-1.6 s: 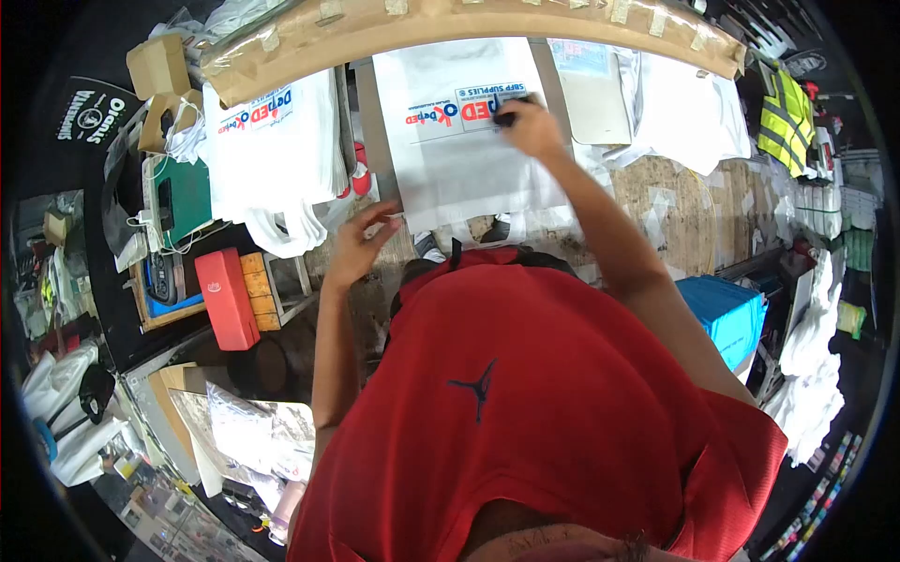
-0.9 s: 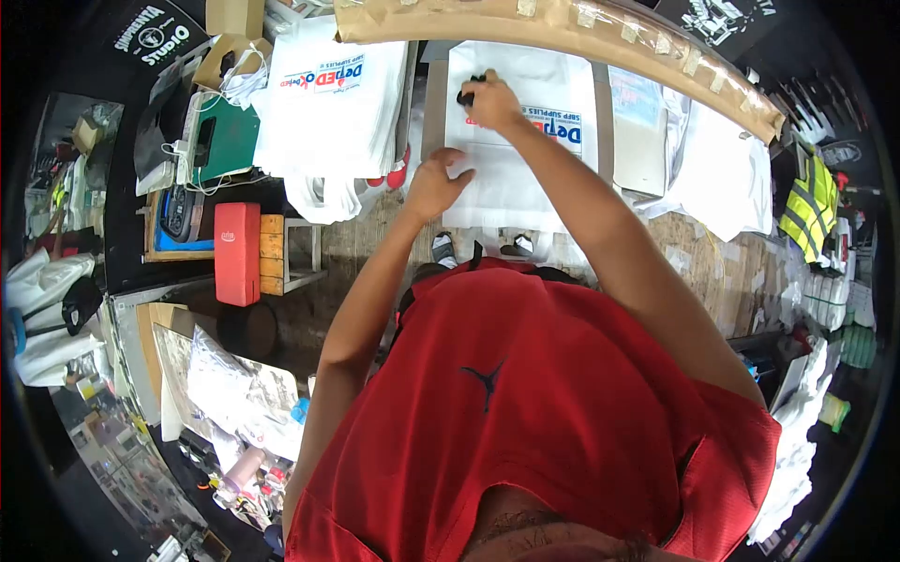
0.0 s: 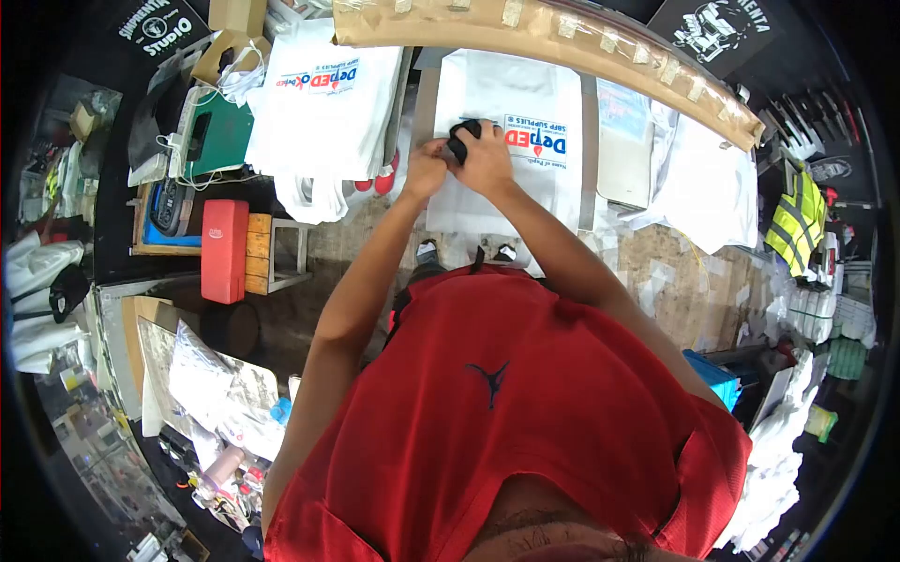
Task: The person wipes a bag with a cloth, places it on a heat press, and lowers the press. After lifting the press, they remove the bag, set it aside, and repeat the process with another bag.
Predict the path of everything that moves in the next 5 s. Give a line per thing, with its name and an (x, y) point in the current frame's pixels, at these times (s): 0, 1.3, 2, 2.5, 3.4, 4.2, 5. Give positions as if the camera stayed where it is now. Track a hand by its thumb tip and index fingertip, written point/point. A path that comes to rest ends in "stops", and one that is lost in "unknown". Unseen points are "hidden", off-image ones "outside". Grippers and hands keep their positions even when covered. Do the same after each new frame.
black cloth: (463, 138) (472, 130) (607, 351) (628, 179) (625, 170) stops
white tote bag: (506, 145) (506, 145) (514, 153) (519, 151) (323, 102) stops
left hand: (441, 152)/(446, 137) (448, 150)/(449, 132) (440, 227)/(443, 231) (470, 193)/(463, 188) (277, 147)/(271, 155) (263, 133)/(224, 147) (278, 72)/(277, 90)
right hand: (448, 158)/(460, 130) (459, 157)/(473, 124) (602, 326)/(604, 331) (627, 167)/(644, 166) (576, 266)/(580, 267) (567, 288)/(568, 292) (352, 70)/(393, 74)

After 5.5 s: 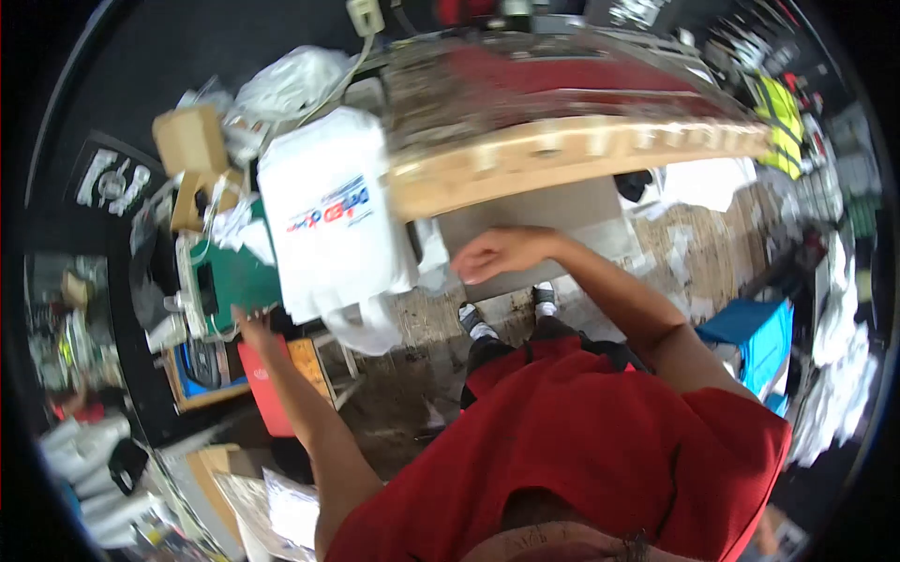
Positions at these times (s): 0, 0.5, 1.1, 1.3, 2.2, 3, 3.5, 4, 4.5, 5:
white tote bag: (706, 183) (706, 183) (706, 183) (706, 183) (706, 183) (718, 147) (726, 153) (720, 151) (755, 170) (677, 247)
logo transfer film: hidden hidden (431, 120) (432, 122) (511, 207) (608, 127) stops
left hand: (235, 304)/(240, 297) (405, 261)/(421, 255) (397, 142)/(407, 140) (403, 143)/(414, 139) (586, 242)/(584, 214) (594, 281)/(586, 275) (629, 257)/(623, 249) (639, 270)/(633, 261) (639, 276)/(636, 270) (629, 253)/(598, 243)
right hand: (471, 281)/(460, 271) (645, 230)/(647, 238) (631, 306)/(635, 306) (622, 307)/(625, 307) (581, 213)/(572, 186) (677, 166)/(685, 158) (682, 178)/(686, 169) (693, 180)/(688, 182) (747, 191)/(746, 189) (642, 315)/(634, 308)

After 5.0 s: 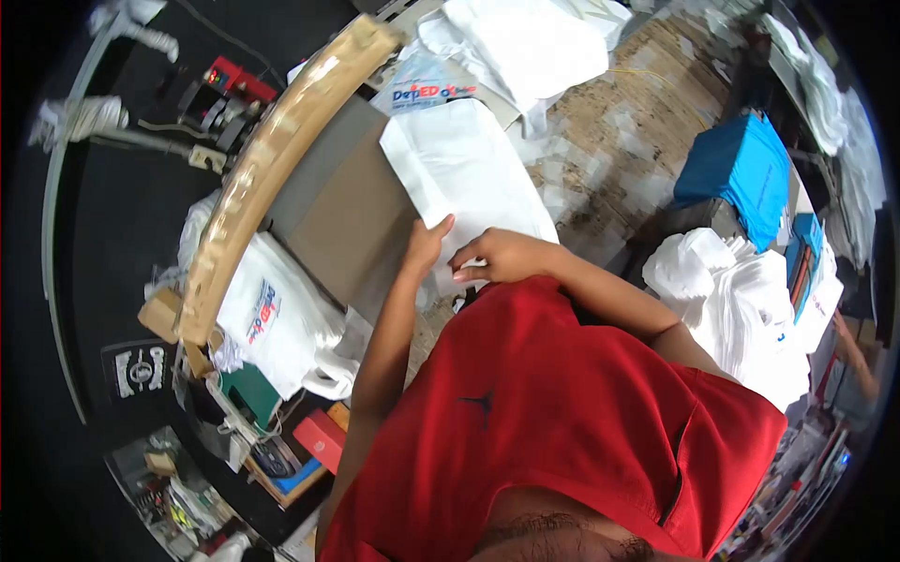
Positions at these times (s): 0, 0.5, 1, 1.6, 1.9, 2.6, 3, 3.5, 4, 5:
white tote bag: (471, 180) (334, 299) (358, 234) (377, 219) (378, 222) (374, 221) (372, 222) (375, 229) (365, 228) (379, 231)
left hand: (453, 211)/(433, 217) (329, 328)/(320, 311) (439, 305)/(430, 292) (476, 277)/(461, 254) (447, 299)/(441, 283) (335, 262)/(330, 269) (332, 264)/(331, 269) (331, 265)/(330, 271) (368, 240)/(357, 230) (348, 241)/(332, 240)
right hand: (463, 274)/(460, 269) (368, 308)/(353, 264) (383, 185)/(387, 180) (394, 169)/(399, 148) (413, 178)/(412, 158) (412, 178)/(419, 161) (415, 178)/(415, 165) (376, 243)/(359, 217) (379, 242)/(358, 218) (364, 193)/(361, 176)

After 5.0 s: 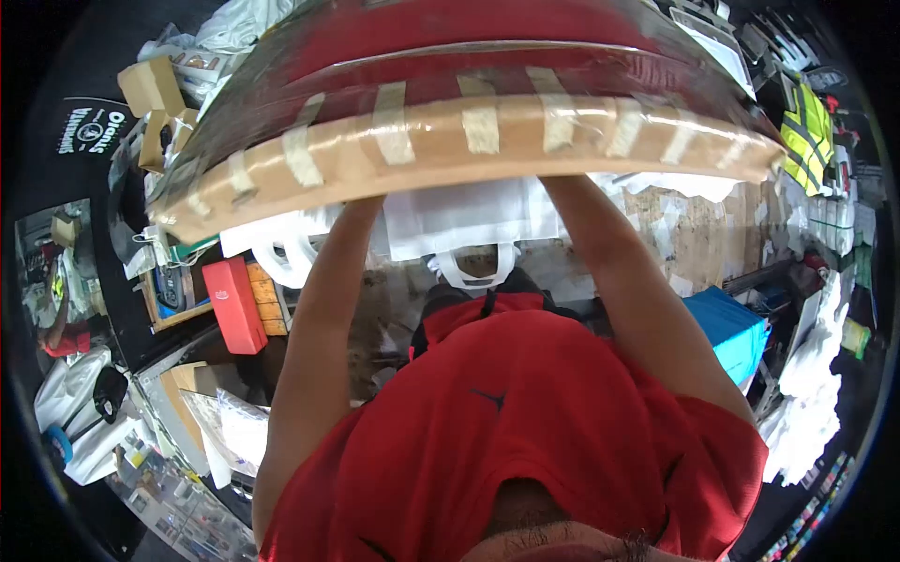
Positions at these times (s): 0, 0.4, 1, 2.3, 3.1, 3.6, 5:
red heat press lid with handle: (464, 77) (464, 77) (464, 77) (560, 141) (566, 128) (522, 128) (459, 69)
left hand: (414, 148)/(394, 131) (445, 302)/(451, 249) unknown
right hand: (482, 128)/(487, 102) (492, 136)/(519, 85) (506, 283)/(508, 263) (487, 223)/(495, 211) (498, 220)/(506, 218) (491, 221)/(498, 213) (624, 143)/(616, 146)

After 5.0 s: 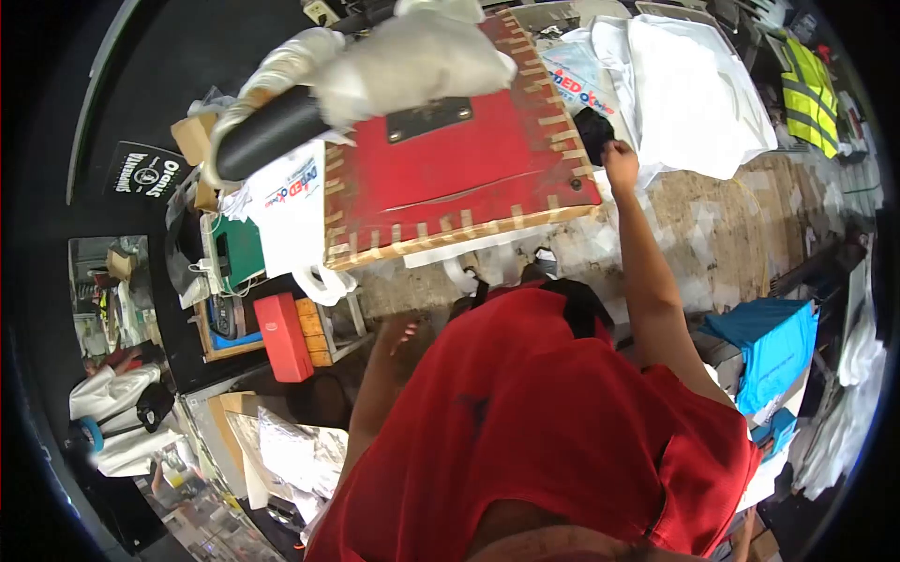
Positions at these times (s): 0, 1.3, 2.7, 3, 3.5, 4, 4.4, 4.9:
logo transfer film: (577, 84) (506, 201) (454, 154) stops
left hand: (415, 315)/(419, 316) (509, 209)/(513, 200) (396, 175)/(393, 180) (394, 169)/(388, 174) (471, 208)/(444, 178) (470, 209)/(439, 179) unknown
right hand: (608, 138)/(603, 143) (528, 264)/(524, 222) (503, 130)/(505, 115) (506, 122)/(510, 111) (476, 207)/(490, 164) (480, 202)/(493, 159) unknown

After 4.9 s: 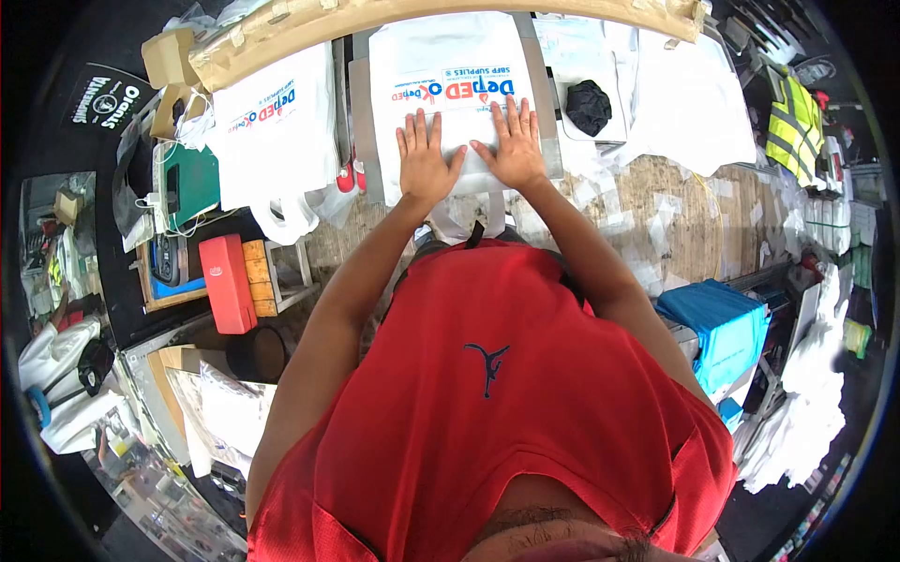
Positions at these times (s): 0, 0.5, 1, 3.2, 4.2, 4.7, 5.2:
red heat press lid with handle: (443, 6) (443, 6) (443, 6) (464, 42) (451, 12) (451, 68) (460, 39)

